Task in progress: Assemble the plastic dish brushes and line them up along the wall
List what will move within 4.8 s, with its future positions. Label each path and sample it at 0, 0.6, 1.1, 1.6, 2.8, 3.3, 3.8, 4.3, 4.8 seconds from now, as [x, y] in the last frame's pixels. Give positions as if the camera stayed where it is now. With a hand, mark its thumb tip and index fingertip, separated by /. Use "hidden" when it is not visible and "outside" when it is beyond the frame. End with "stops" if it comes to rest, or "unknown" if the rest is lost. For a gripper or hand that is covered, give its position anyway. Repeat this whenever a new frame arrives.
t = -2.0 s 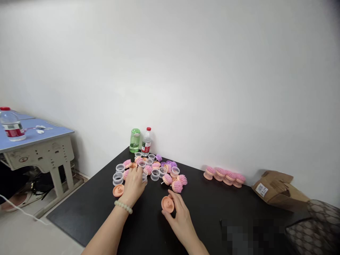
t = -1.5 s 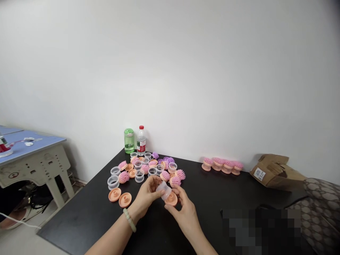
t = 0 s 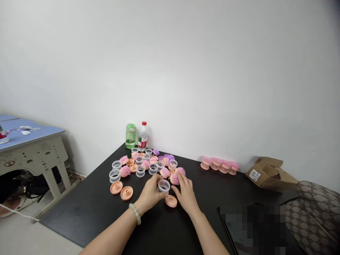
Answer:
pink bristle brush head: [175, 178] [178, 186] [176, 188] [177, 194] [176, 189] [175, 188] [175, 191] stops
left hand: [167, 195]/[164, 182] [168, 196]/[170, 179] [172, 199]/[170, 185] [176, 197]/[171, 188] [173, 186]/[172, 181] [171, 183]/[171, 180] [172, 185]/[171, 182] [173, 186]/[170, 182] [173, 186]/[172, 186]
right hand: [175, 184]/[175, 173] [177, 186]/[176, 182] [173, 192]/[175, 179] [173, 200]/[174, 186] [171, 194]/[174, 181] [169, 194]/[175, 178] [170, 194]/[173, 188] stops

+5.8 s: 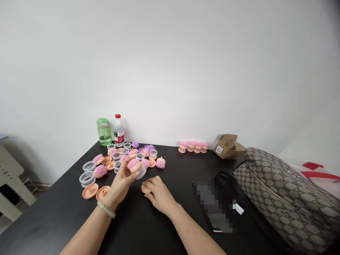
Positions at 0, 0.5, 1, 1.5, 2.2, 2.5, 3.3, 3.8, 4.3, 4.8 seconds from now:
peach round brush cap: [146, 188] [154, 179] [152, 174] [151, 176] [151, 179] [155, 182] [152, 178] [155, 181] [154, 178] [155, 182]
clear plastic brush body: [140, 171] [146, 174] [145, 174] [144, 177] [144, 179] [148, 180] [146, 178] [148, 179] [148, 177] [150, 181]
pink bristle brush head: [134, 166] [137, 172] [136, 174] [135, 176] [136, 177] [138, 179] [136, 177] [138, 178] [139, 177] [140, 180]
left hand: [141, 170]/[136, 158] [145, 175]/[139, 165] [145, 176]/[143, 170] [148, 179]/[144, 172] [145, 170]/[143, 178] [151, 189]/[146, 174] [149, 182]/[146, 173] [150, 182]/[146, 177] [150, 184]/[147, 172] [153, 189]/[147, 174]
right hand: [146, 193]/[140, 186] [153, 176]/[150, 180] [154, 180]/[150, 175] [152, 181]/[153, 177] [152, 184]/[149, 173] [155, 178]/[152, 181] [150, 184]/[151, 172] [153, 180]/[152, 182] [152, 183]/[152, 173] [153, 176]/[153, 185]

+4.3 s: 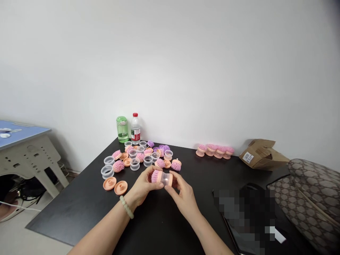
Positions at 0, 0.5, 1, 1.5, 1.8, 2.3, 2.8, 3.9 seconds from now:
peach round brush cap: [170, 180] [171, 184] [174, 184] [177, 184] [191, 176] [194, 157] [193, 151] [194, 152]
clear plastic brush body: [165, 178] [167, 183] [168, 186] [177, 180] [192, 173] [195, 155] [194, 149] [194, 150]
pink bristle brush head: [157, 177] [157, 181] [160, 183] [178, 174] [194, 169] [197, 151] [195, 146] [195, 146]
pink bristle brush head: [176, 165] [176, 165] [176, 165] [176, 165] [176, 165] [176, 165] [176, 165] [168, 181]
left hand: [166, 185]/[162, 172] [169, 191]/[163, 175] [167, 188]/[162, 171] [167, 189]/[165, 172] [166, 193]/[169, 180] [166, 197]/[171, 181] [165, 198]/[172, 181] [151, 175]/[153, 166]
right hand: [167, 184]/[167, 174] [169, 177]/[168, 186] [171, 183]/[167, 175] [178, 181]/[177, 170] [192, 173]/[196, 167] [195, 156]/[199, 154] [195, 153]/[198, 152] [167, 186]/[168, 177]

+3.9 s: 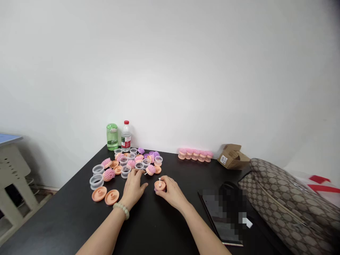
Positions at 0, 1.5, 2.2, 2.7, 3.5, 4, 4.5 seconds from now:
clear plastic brush body: [125, 172] [150, 181] [152, 185] stops
left hand: [144, 182]/[145, 172] [151, 174]/[149, 177] [160, 193]/[159, 180] [160, 188]/[158, 181] [160, 193]/[157, 180] [159, 189]/[157, 178] [155, 176]/[153, 180]

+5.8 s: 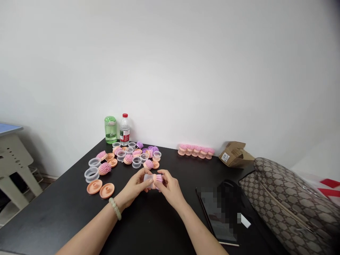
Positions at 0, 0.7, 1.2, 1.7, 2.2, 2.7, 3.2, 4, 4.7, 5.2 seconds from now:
pink bristle brush head: [158, 181] [155, 178] [158, 183] [156, 183] [139, 167] [139, 167] [140, 170] [143, 176] [140, 179] [140, 181]
clear plastic brush body: [149, 181] [147, 177] [149, 183] [149, 184] [142, 175] [143, 176] [146, 177] [151, 178] [151, 180] [148, 181]
peach round brush cap: [155, 164] [155, 164] [155, 164] [155, 164] [155, 165] [157, 181] [155, 183] [158, 179] [159, 180] [156, 180]
left hand: [155, 178]/[153, 178] [154, 179]/[151, 173] [156, 192]/[151, 179] [152, 193]/[156, 176] [147, 173]/[140, 165] [147, 172]/[139, 164] unknown
right hand: [154, 182]/[156, 173] [153, 187]/[158, 164] [154, 182]/[158, 174] [154, 180]/[157, 174] [150, 179]/[151, 171] [154, 186]/[155, 180] [157, 183]/[153, 179] [158, 175]/[157, 178] [155, 181]/[155, 176] [153, 186]/[154, 173]

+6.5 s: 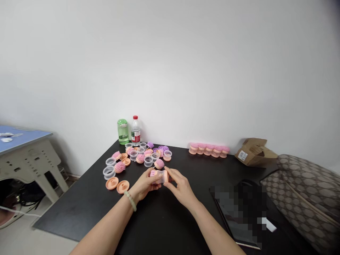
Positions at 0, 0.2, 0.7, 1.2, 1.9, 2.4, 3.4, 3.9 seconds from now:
pink bristle brush head: [155, 175] [154, 174] [154, 174] [153, 174] [153, 171] [154, 172] [165, 177] [166, 174]
clear plastic brush body: [161, 176] [161, 176] [161, 176] [159, 177] [160, 172] [161, 173] [163, 183] [164, 180]
peach round brush cap: [166, 177] [165, 177] [166, 176] [165, 177] [165, 172] [165, 174] [163, 186] [163, 183]
left hand: [163, 174]/[159, 174] [164, 177]/[158, 172] [165, 182]/[159, 170] [162, 170]/[160, 176] [163, 176]/[159, 167] [164, 180]/[158, 168] [165, 176]/[162, 170] [163, 173]/[162, 177]
right hand: [165, 181]/[162, 166] [164, 182]/[161, 166] [161, 180]/[161, 174] [164, 185]/[160, 167] [162, 179]/[164, 168] [163, 178]/[163, 172] [163, 184]/[161, 168] [165, 182]/[165, 165]

